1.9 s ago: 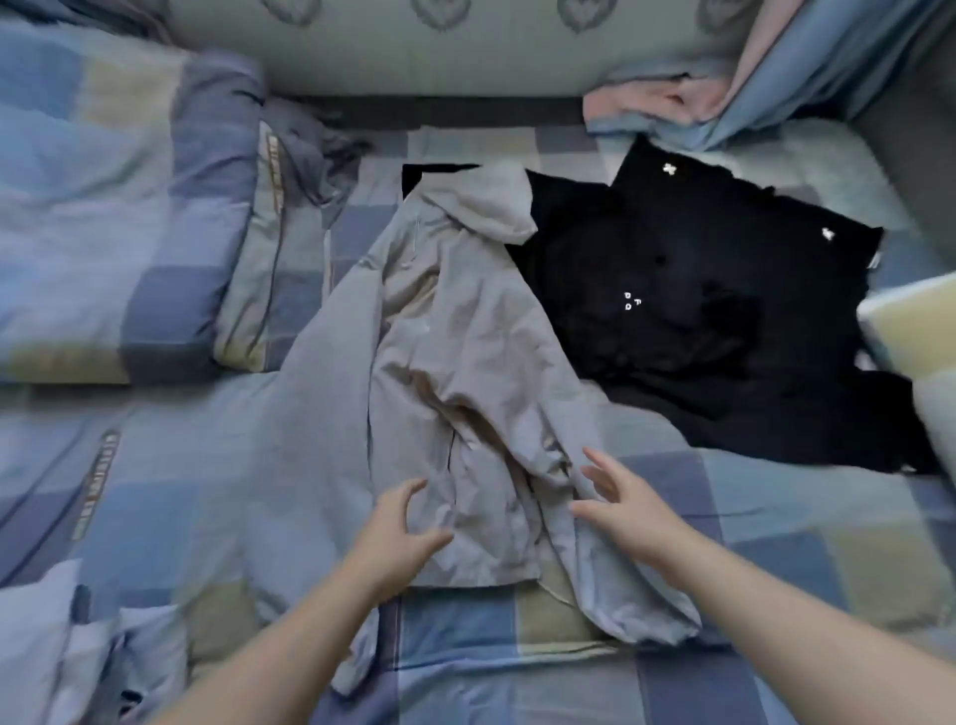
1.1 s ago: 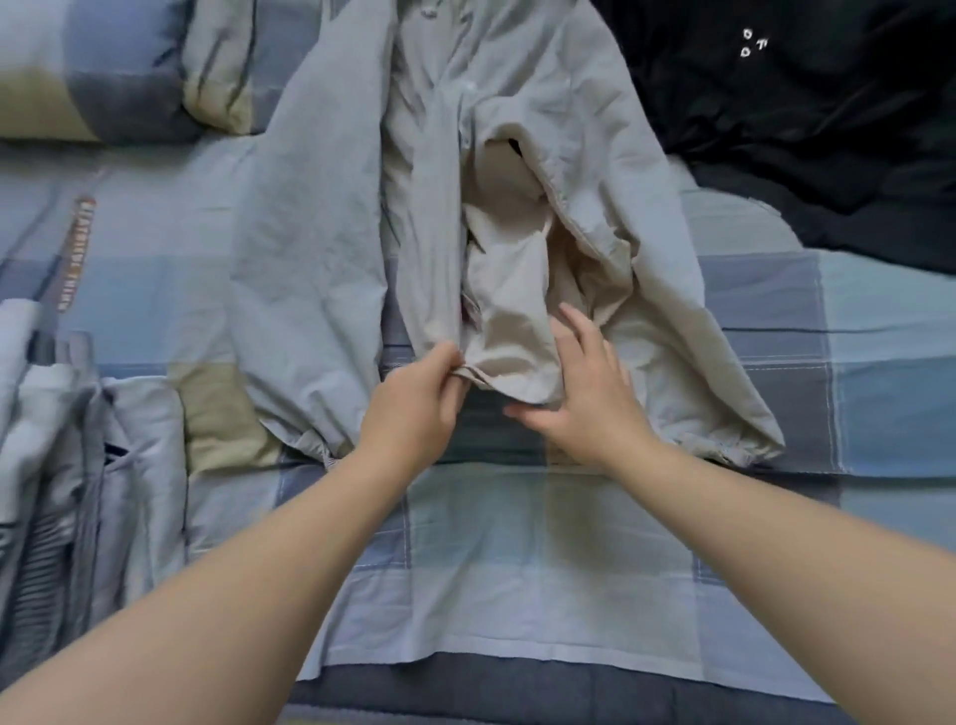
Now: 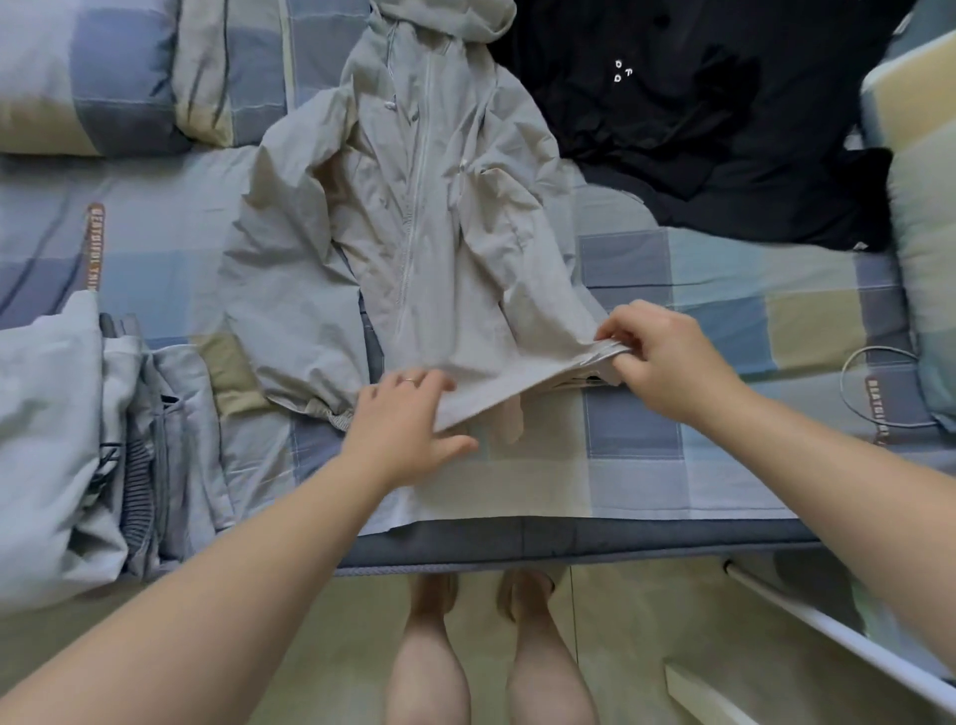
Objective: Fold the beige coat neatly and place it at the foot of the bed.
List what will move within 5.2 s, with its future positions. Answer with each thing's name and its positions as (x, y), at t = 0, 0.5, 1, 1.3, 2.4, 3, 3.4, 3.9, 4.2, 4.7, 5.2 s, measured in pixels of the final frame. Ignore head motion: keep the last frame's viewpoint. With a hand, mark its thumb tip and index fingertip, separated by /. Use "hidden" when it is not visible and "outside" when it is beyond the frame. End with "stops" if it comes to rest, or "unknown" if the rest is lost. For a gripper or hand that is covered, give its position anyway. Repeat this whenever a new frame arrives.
beige hooded coat: (433, 224) (437, 220) (449, 242) (449, 253) (464, 320) (458, 333) (458, 333) (445, 333) (408, 321) (440, 326) (462, 316)
left hand: (474, 437)/(451, 386) (451, 379)/(451, 374) (370, 400)/(373, 386) (281, 413)/(285, 397) (285, 523)/(315, 503) (355, 479)/(360, 455) (304, 370)/(238, 342) (118, 250)/(127, 242) (43, 215)/(4, 154) (352, 431)/(345, 417) (482, 502)/(484, 484)
right hand: (616, 351)/(599, 343) (616, 343)/(618, 341) (695, 298)/(675, 298) (730, 318)/(703, 312) (698, 477)/(685, 471) (574, 443)/(565, 409) (445, 370)/(443, 323) (403, 372)/(403, 335) (381, 359)/(385, 324) (410, 375)/(429, 359) (502, 405)/(499, 402)

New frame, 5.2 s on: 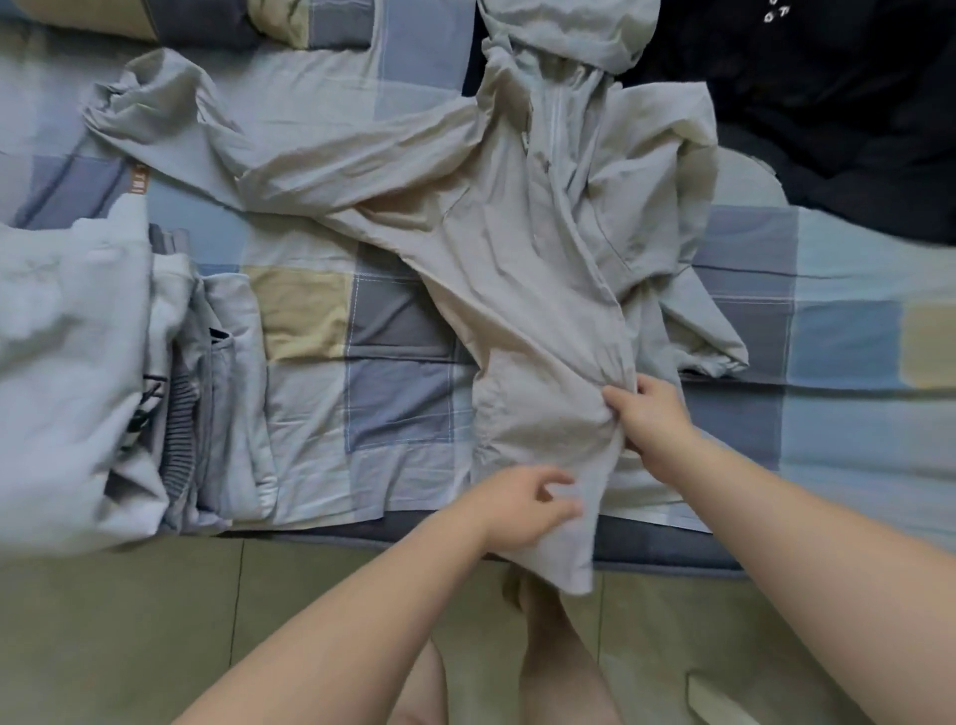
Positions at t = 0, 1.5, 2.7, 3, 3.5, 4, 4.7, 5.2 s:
beige hooded coat: (545, 284) (538, 283) (549, 288) (549, 290) (554, 283) (540, 298) (545, 310) (550, 319)
left hand: (579, 504)/(574, 480) (400, 434)/(414, 443) (385, 439)/(387, 448) (381, 436)/(382, 444) (362, 433)/(370, 445) (398, 425)/(363, 449) (377, 467)/(366, 483) (430, 450)/(426, 467)
right hand: (601, 393)/(596, 389) (580, 434)/(629, 423) (698, 459)/(701, 475) (698, 457)/(707, 477) (755, 457)/(766, 481) (740, 459)/(775, 455) (817, 500)/(814, 508) (588, 482)/(618, 471)

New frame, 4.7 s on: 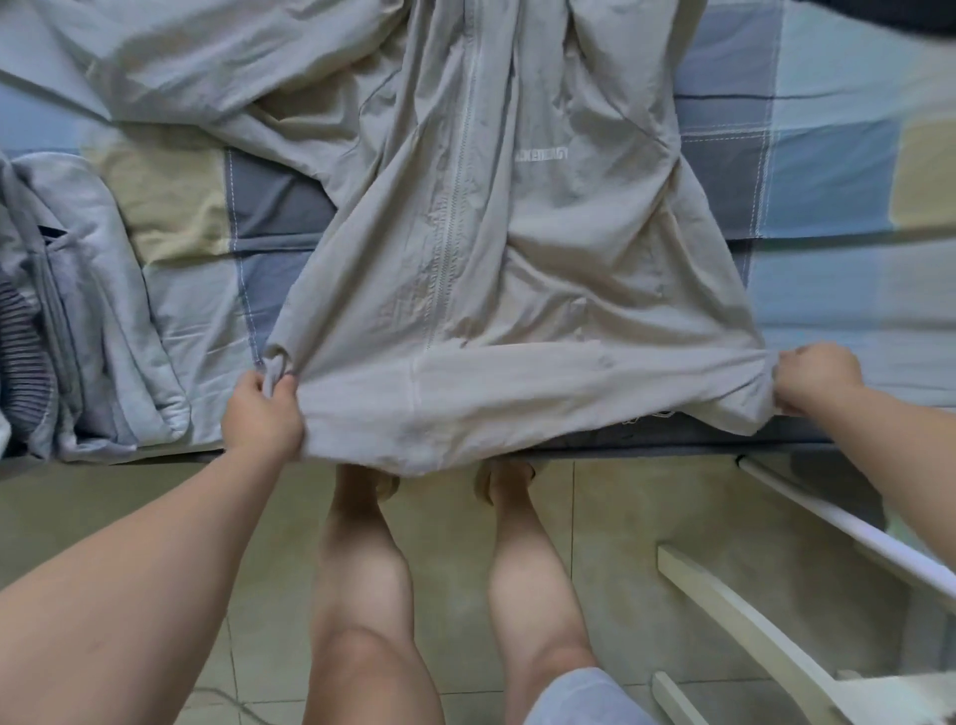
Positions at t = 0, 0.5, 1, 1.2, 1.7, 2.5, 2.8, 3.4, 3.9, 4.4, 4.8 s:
beige hooded coat: (478, 179) (476, 185) (449, 192) (454, 188) (448, 189) (464, 183) (445, 188) (459, 191) (505, 203) (503, 199) (584, 148)
left hand: (286, 372)/(279, 391) (340, 347)/(347, 369) (307, 342)/(291, 367) (302, 338)/(291, 363) (290, 340)/(284, 363) (316, 382)/(296, 372) (230, 387)/(214, 381) (511, 374)/(509, 331) (590, 321)/(582, 295) (587, 248)/(578, 186) (667, 169)/(643, 123)
right hand: (778, 363)/(775, 373) (518, 366)/(556, 351) (482, 371)/(491, 383) (444, 391)/(493, 365) (481, 371)/(490, 390) (508, 387)/(525, 402) (514, 386)/(525, 417) (620, 296)/(626, 313) (765, 258)/(756, 260) (711, 188)/(722, 197) outside

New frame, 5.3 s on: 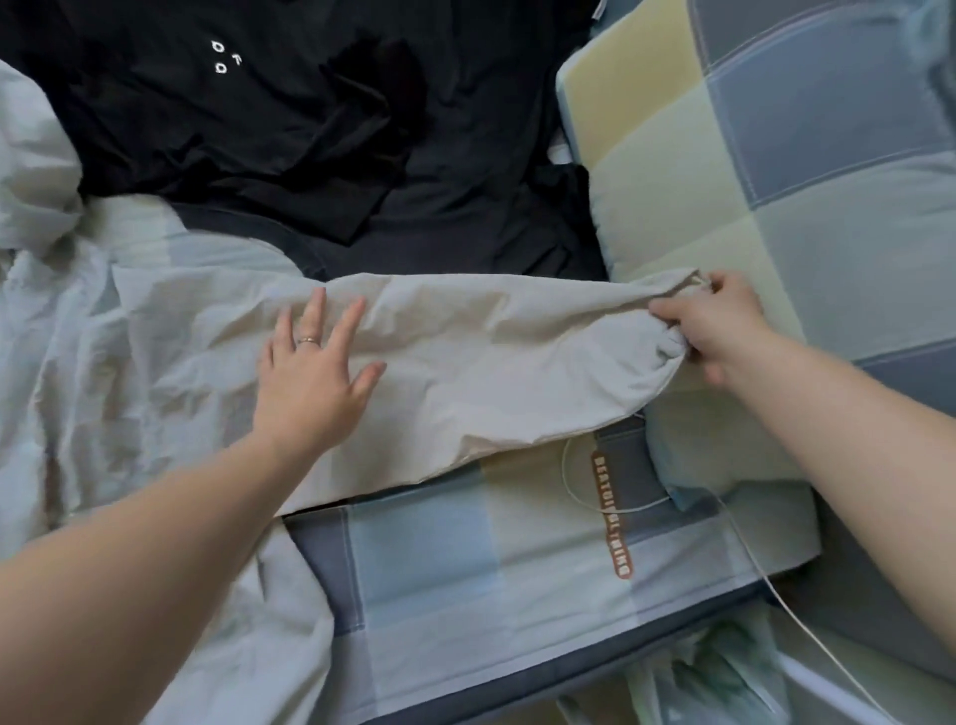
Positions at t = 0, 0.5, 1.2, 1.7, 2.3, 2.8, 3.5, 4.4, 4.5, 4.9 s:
beige hooded coat: (67, 478) (75, 463) (40, 540) outside outside outside outside outside outside outside
left hand: (377, 363)/(355, 302) (395, 379)/(390, 330) outside outside outside outside outside outside outside outside
right hand: (648, 308)/(676, 281) (537, 346)/(540, 288) (355, 349)/(393, 310) outside outside outside outside outside outside outside

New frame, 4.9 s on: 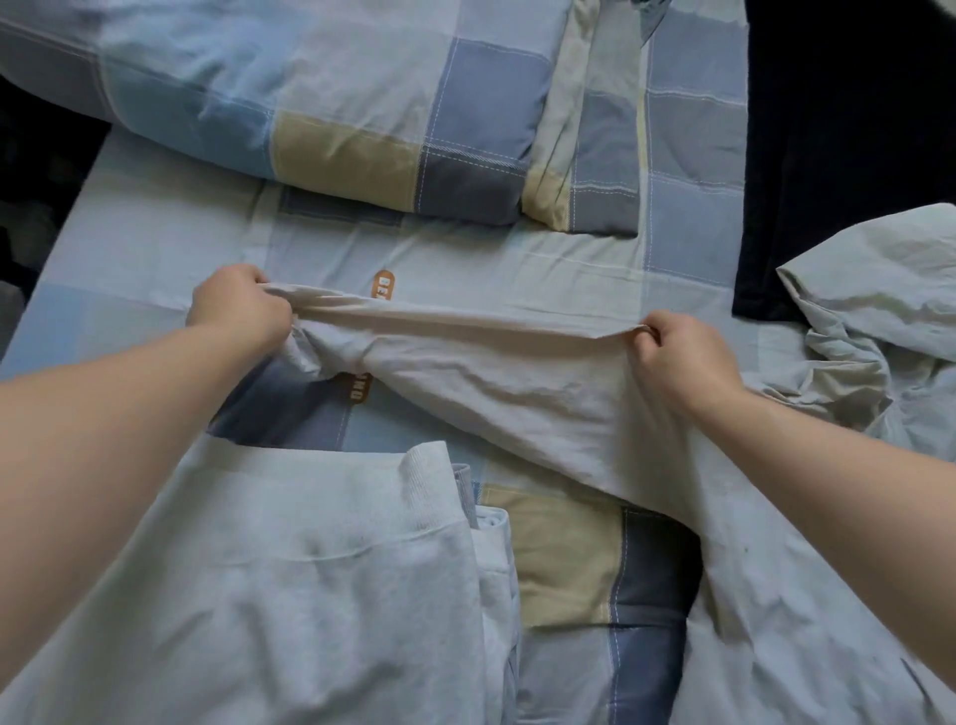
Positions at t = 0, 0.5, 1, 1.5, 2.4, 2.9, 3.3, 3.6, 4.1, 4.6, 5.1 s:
beige hooded coat: (874, 576) (797, 507) (846, 555) (909, 595) (893, 522) (909, 467) (898, 456) (900, 469) (948, 501) outside (906, 561)
left hand: (263, 310)/(274, 306) (437, 384)/(456, 354) (411, 333)/(399, 285) (832, 405)/(770, 339) (850, 354)/(828, 306) (824, 349)/(807, 297) (820, 348)/(802, 299) (836, 343)/(807, 294) (874, 237)/(874, 238) (926, 322)/(906, 305) (878, 413)/(848, 403)
right hand: (645, 329)/(635, 343) (569, 393)/(607, 356) (537, 395)/(528, 365) (899, 398)/(918, 345) (880, 313)/(917, 248) (911, 228)/outside outside/(940, 211) outside/(944, 222) outside outside outside/(936, 420)

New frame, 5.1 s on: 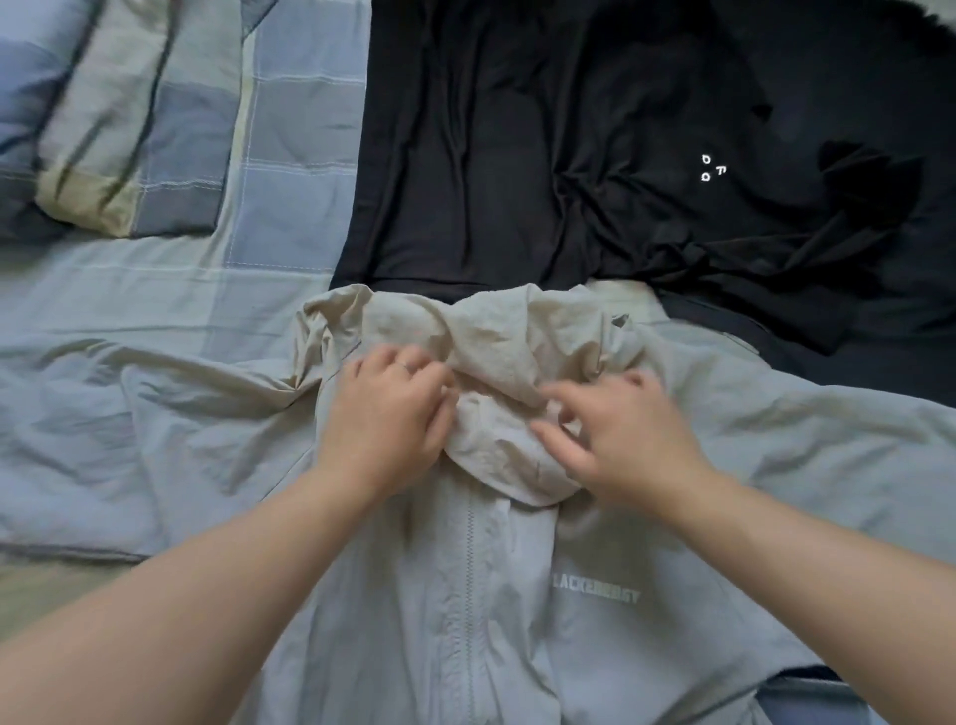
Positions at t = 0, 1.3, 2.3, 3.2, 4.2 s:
beige hooded coat: (478, 576) (462, 638) (465, 718) (469, 697) (471, 677)
left hand: (448, 393)/(440, 386) outside outside outside outside
right hand: (532, 422)/(532, 390) outside outside outside outside

